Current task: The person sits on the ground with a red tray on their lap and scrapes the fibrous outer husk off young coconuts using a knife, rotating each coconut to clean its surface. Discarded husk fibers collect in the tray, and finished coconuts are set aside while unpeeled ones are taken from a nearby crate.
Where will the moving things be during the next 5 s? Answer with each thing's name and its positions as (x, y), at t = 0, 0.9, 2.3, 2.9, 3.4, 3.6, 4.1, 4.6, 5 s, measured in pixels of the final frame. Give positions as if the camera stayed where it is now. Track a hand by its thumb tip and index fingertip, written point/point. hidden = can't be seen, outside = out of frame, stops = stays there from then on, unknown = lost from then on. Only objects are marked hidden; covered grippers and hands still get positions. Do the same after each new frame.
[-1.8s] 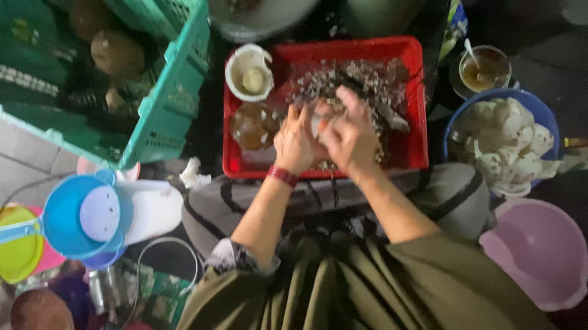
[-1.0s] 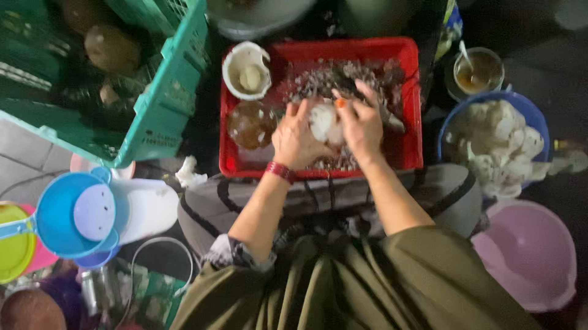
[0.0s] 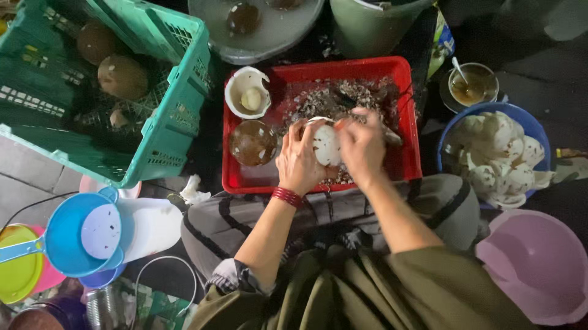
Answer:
partly peeled white and brown coconut: (323, 143) (315, 143) (322, 143) (319, 142) (318, 132) (318, 126) (320, 131) stops
dark metal peeling knife: (345, 116) (314, 133) hidden (336, 110) (349, 100) (306, 123) (343, 98) (323, 113) (345, 96)
left hand: (331, 171)/(321, 123) (333, 169)/(312, 115) (314, 136)/(312, 123) (314, 132)/(313, 121) (314, 136)/(300, 111) (329, 141)/(314, 99) (334, 154)/(313, 104) (329, 150)/(312, 115) (335, 150)/(319, 109)
right hand: (335, 127)/(338, 122) (334, 126)/(337, 127) (333, 129)/(334, 126) (338, 121)/(337, 120) (351, 114)/(337, 112) (343, 110)/(337, 105) (343, 109)/(336, 107) (332, 119)/(332, 112) (339, 111)/(336, 109)

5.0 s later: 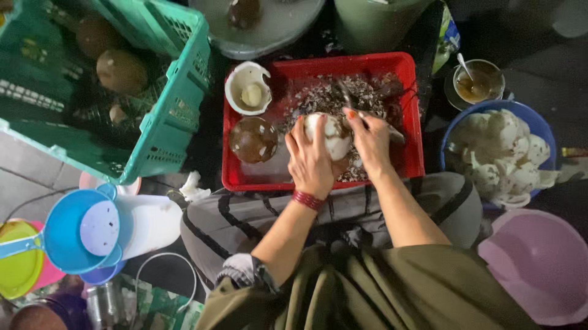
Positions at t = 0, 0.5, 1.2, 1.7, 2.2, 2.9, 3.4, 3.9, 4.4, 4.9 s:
dark metal peeling knife: (349, 102) (302, 133) (330, 120) (322, 124) (345, 101) (349, 104) (350, 102) (347, 106) (309, 131) (341, 104)
left hand: (338, 157)/(321, 116) (335, 148)/(314, 105) (335, 159)/(314, 114) (339, 158)/(315, 113) (328, 161)/(317, 119) (337, 157)/(310, 113) (336, 149)/(296, 125) (329, 165)/(313, 108) (337, 151)/(308, 110) (341, 165)/(315, 118)
right hand: (343, 117)/(339, 115) (330, 132)/(330, 131) (335, 122)/(335, 112) (333, 124)/(337, 119) (340, 113)/(342, 110) (345, 113)/(342, 110) (353, 112)/(351, 116) (351, 117)/(347, 116) (333, 130)/(334, 124) (338, 126)/(334, 126)

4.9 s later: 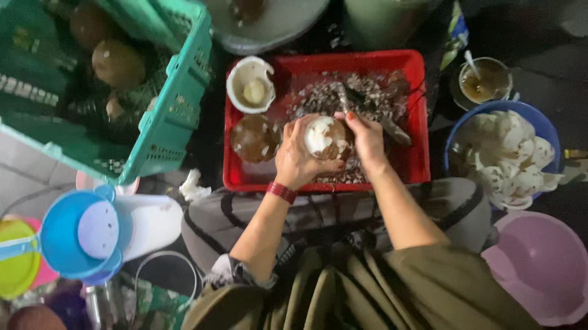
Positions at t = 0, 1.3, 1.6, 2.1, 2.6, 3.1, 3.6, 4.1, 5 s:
partly peeled white and brown coconut: (325, 138) (326, 124) (324, 121) (329, 127) (324, 133) (321, 134) (329, 128) (324, 128) (320, 122)
dark metal peeling knife: (345, 102) (332, 88) (334, 91) (335, 104) (349, 92) (348, 91) (347, 91) (330, 106) (320, 117)
left hand: (343, 165)/(318, 117) (340, 157)/(315, 106) (338, 155)/(316, 104) (342, 157)/(322, 108) (348, 158)/(307, 123) (337, 146)/(321, 104) (340, 149)/(315, 109) (339, 145)/(317, 107) (341, 135)/(321, 94)
right hand: (341, 125)/(337, 124) (334, 113)/(332, 117) (334, 111)/(331, 112) (337, 104)/(337, 96) (351, 104)/(341, 104) (334, 117)/(333, 112) (341, 115)/(337, 113) (338, 111)/(337, 106) (334, 115)/(337, 102)

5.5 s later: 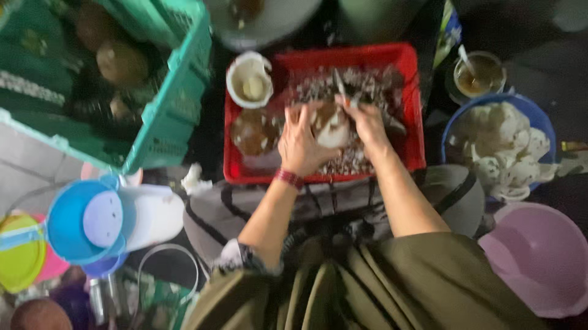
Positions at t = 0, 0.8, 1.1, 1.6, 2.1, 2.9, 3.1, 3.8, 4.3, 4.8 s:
partly peeled white and brown coconut: (327, 126) (326, 130) (325, 132) (330, 134) (325, 133) (325, 130) (325, 133) (327, 141) stops
dark metal peeling knife: (342, 90) (360, 94) (337, 116) (342, 102) (329, 114) (338, 103) (336, 105) (350, 109) (340, 124) (340, 106)
left hand: (337, 151)/(317, 105) (340, 156)/(318, 107) (343, 148)/(325, 111) (338, 159)/(324, 112) (337, 152)/(322, 110) (330, 151)/(316, 108) (334, 150)/(324, 114) (337, 168)/(317, 114) (334, 161)/(317, 119) (335, 167)/(318, 121)
right hand: (339, 112)/(332, 108) (353, 110)/(347, 105) (341, 123)/(339, 115) (341, 117)/(338, 113) (337, 121)/(339, 109) (346, 114)/(341, 110) (341, 116)/(336, 122) (350, 123)/(341, 118) (344, 127)/(337, 123) (340, 124)/(335, 127)

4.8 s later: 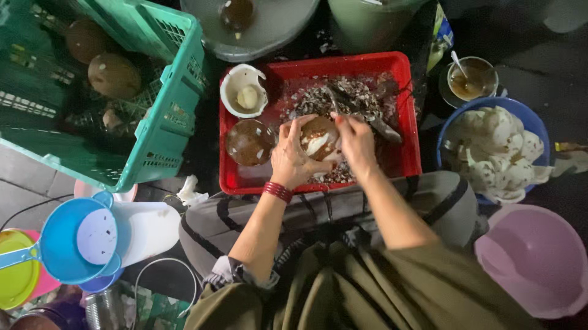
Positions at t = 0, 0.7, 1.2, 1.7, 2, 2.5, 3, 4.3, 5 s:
dark metal peeling knife: (334, 105) (329, 103) (339, 101) (313, 128) (297, 145) (332, 118) hidden (333, 98) (326, 118)
left hand: (329, 165)/(311, 119) (333, 162)/(317, 115) (335, 163)/(311, 109) (338, 158)/(319, 112) (335, 153)/(323, 114) (332, 154)/(313, 106) (331, 158)/(316, 115) (329, 165)/(319, 114) (333, 157)/(314, 111)
right hand: (333, 122)/(328, 125) (331, 123)/(328, 119) (343, 114)/(334, 113) (334, 130)/(334, 127) (321, 140)/(322, 128) (333, 126)/(335, 117) (325, 127)/(322, 124) (331, 115)/(325, 119) (336, 125)/(333, 118)

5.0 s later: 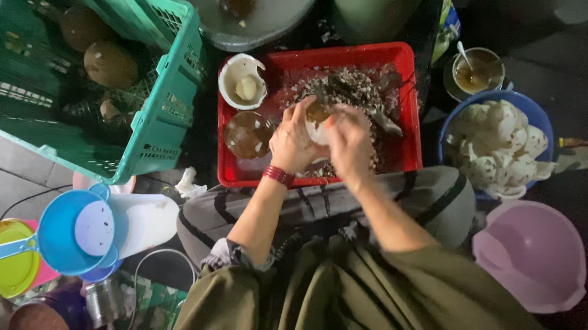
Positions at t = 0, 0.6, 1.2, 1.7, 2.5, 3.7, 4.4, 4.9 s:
partly peeled white and brown coconut: (319, 124) (326, 133) (318, 126) (318, 133) (329, 131) (323, 127) (327, 127) (322, 133)
dark metal peeling knife: (327, 108) (335, 94) (333, 106) (334, 98) (337, 87) (337, 90) (337, 87) (336, 102)
left hand: (334, 149)/(315, 101) (330, 161)/(322, 109) (331, 143)/(315, 96) (333, 153)/(318, 104) (334, 161)/(324, 108) (330, 151)/(319, 105) (331, 158)/(317, 106) (335, 155)/(322, 106)

